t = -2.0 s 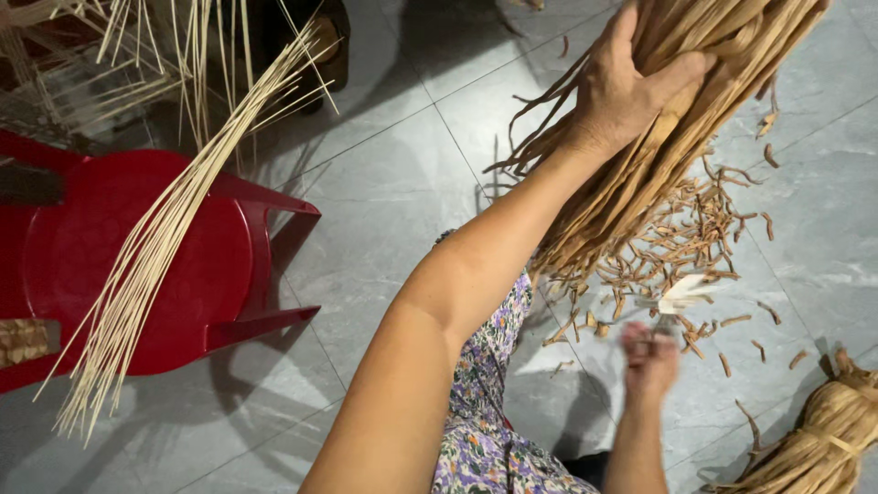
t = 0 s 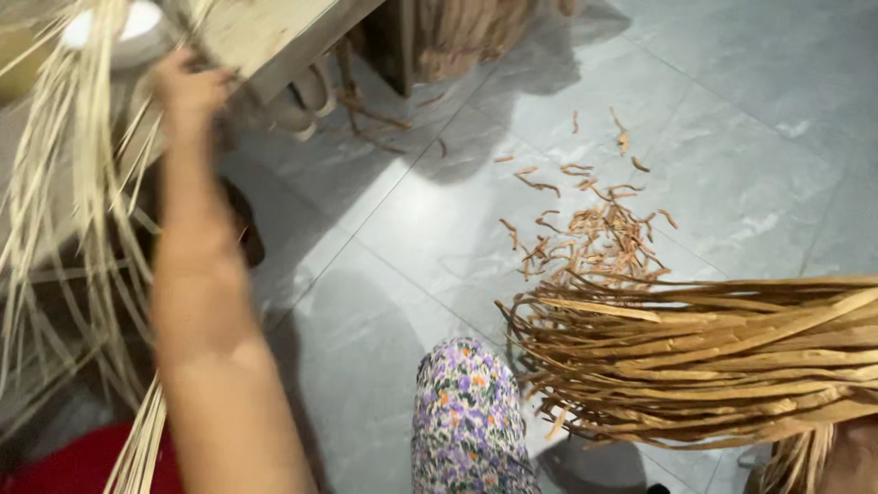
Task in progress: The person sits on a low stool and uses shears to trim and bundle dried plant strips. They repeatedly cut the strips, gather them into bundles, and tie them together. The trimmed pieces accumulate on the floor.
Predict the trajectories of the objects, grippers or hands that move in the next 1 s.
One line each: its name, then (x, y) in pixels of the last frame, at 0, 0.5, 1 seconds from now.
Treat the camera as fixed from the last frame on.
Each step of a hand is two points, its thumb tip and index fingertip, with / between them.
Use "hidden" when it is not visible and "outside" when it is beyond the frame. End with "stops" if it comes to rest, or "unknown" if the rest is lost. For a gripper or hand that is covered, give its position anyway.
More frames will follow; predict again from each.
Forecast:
large tied bundle of brown dried plant strips: hidden (773, 339) (663, 167)
small metal shears: (202, 60) (160, 75) hidden
left hand: (207, 56)/(219, 62) (197, 67)/(167, 37) (620, 325)/(635, 254)

